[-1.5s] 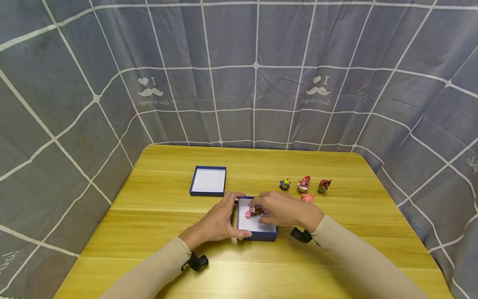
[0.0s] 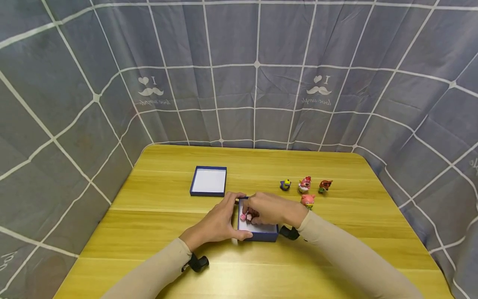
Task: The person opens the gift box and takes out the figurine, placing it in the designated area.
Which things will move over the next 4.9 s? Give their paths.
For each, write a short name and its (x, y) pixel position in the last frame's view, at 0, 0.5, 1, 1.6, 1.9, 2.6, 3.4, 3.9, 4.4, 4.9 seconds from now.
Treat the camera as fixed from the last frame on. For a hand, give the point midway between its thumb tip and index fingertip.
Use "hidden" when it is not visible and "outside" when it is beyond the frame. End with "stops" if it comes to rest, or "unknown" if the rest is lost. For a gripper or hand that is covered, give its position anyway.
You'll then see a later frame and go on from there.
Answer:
brown deer figurine: (252, 215) (254, 214) (255, 214) (256, 214) (256, 213) (261, 212) (267, 209) (276, 204) (293, 197) (314, 190)
right hand: (247, 220) (247, 221) (247, 220) (249, 218) (250, 216) (254, 215) (259, 213) (267, 208) (287, 199) (310, 190)

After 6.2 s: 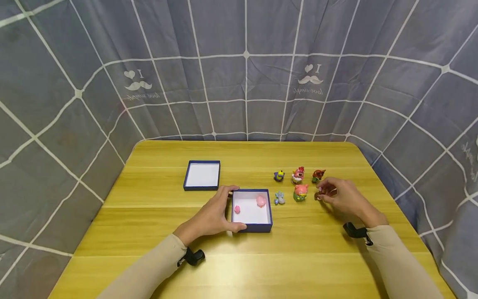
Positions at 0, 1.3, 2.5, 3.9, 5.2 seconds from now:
small bright pink figurine: (238, 209) (238, 209) (238, 209) (239, 209) (251, 204)
right hand: (317, 193) (317, 190) (251, 199) (235, 213) (249, 206)

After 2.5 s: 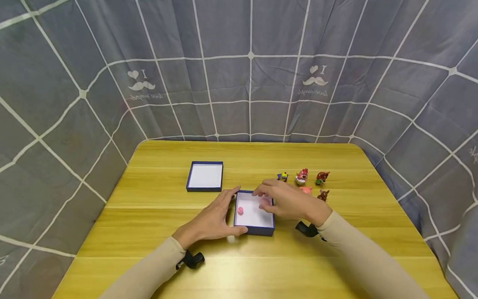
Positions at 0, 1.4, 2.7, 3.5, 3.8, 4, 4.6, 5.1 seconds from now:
small bright pink figurine: (240, 211) (241, 213) (254, 208) (266, 203) (270, 202) (274, 200) (282, 203) (287, 211)
right hand: (254, 202) (237, 216) (252, 209) (262, 206) (266, 204) (270, 202) (279, 202) (283, 211)

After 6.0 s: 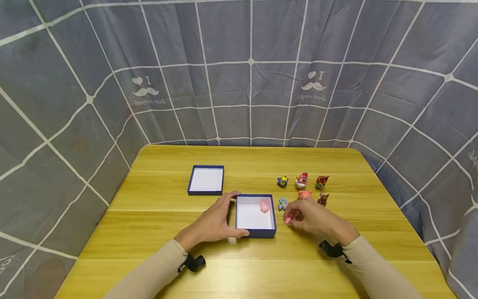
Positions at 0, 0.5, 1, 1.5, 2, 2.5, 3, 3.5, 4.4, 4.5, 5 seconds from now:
round pale pink figurine: (264, 206) (264, 206) (264, 206) (264, 206) (264, 207) (260, 208) (259, 207) (259, 210) (256, 211) (255, 215) (252, 216)
right hand: (285, 223) (285, 219) (275, 209) (260, 208) (259, 210) (253, 210) (252, 209) (248, 213) (250, 206) (252, 206) (244, 217)

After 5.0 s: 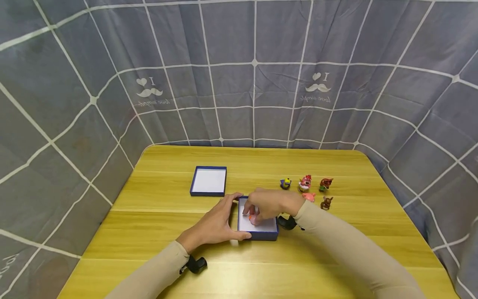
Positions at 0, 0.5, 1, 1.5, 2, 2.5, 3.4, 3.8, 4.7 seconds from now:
round pale pink figurine: (254, 218) (253, 219) (253, 219) (253, 219) (253, 215) (254, 211) (263, 209) (272, 208) (299, 213)
right hand: (246, 219) (248, 223) (248, 222) (248, 222) (249, 217) (248, 212) (257, 210) (266, 208) (295, 213)

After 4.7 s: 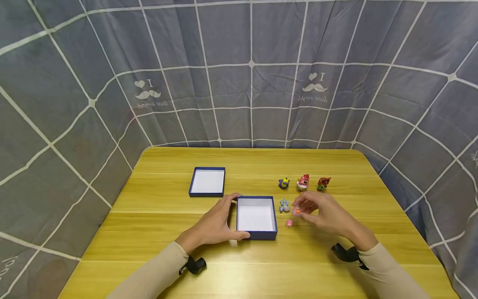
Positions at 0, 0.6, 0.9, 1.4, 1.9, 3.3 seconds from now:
round pale pink figurine: (297, 212) (305, 215) (306, 217) stops
right hand: (293, 212) (302, 216) (303, 218) stops

